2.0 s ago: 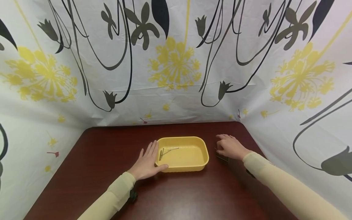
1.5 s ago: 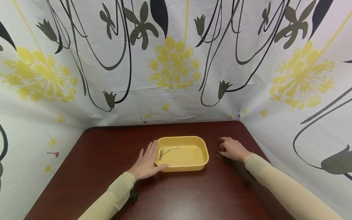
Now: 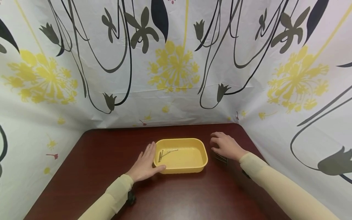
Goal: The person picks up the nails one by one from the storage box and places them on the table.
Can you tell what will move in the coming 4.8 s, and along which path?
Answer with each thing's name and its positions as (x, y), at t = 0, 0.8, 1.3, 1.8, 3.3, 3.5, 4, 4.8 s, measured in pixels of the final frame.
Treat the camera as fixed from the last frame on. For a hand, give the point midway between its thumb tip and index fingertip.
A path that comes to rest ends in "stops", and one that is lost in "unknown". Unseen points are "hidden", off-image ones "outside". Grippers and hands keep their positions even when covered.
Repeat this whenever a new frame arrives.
right hand: (214, 147) (185, 144) (172, 149) (165, 155) (162, 161) (163, 161) (166, 158) (176, 150)

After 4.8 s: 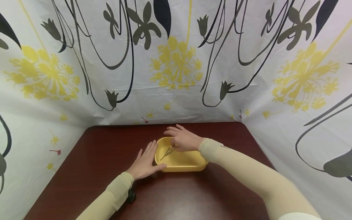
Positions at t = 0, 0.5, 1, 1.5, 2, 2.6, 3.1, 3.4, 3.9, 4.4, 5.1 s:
thin metal nail: hidden (179, 143) (192, 139) (203, 139) (213, 141) hidden hidden hidden (225, 154) (229, 155) (229, 155)
right hand: (178, 149) (185, 144) (195, 141) (204, 140) (215, 142) (226, 147) (230, 150) (230, 152) (229, 152) (228, 151) (215, 144)

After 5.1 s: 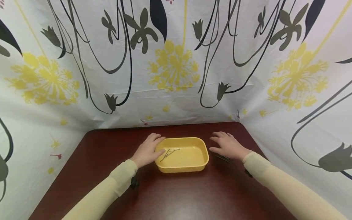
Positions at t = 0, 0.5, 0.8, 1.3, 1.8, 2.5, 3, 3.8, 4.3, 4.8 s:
thin metal nail: (169, 153) (169, 153) hidden hidden hidden hidden hidden (167, 150) (158, 147) (150, 145)
left hand: (169, 144) (170, 147) (172, 151) (169, 153) (170, 153) (170, 153) (169, 152) (166, 151) (160, 147) (147, 148)
right hand: (213, 144) (205, 147) (203, 148) (203, 151) (203, 151) unknown

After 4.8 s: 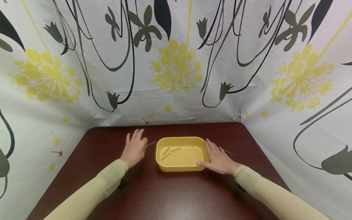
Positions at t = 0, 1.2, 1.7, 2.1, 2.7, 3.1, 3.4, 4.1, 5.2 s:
thin metal nail: (151, 144) (132, 153) (131, 156) stops
left hand: (148, 147) (130, 154) (130, 157) (130, 158) (135, 149) (143, 141) (149, 138) (165, 140) (169, 154)

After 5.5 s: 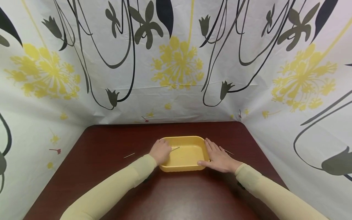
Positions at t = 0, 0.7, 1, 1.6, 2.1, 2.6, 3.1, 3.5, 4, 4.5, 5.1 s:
thin metal nail: hidden hidden hidden hidden hidden hidden (163, 143) (152, 144) (140, 152) (133, 154) (132, 156)
left hand: (168, 153) (170, 152) (170, 152) (170, 153) (170, 152) (170, 149) (162, 146) (150, 148) (139, 156) (133, 158) (133, 160)

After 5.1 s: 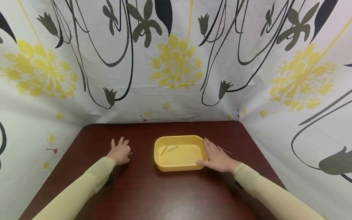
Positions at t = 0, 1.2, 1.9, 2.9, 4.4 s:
left hand: (130, 160) (145, 143) (163, 140) (168, 149) (172, 149)

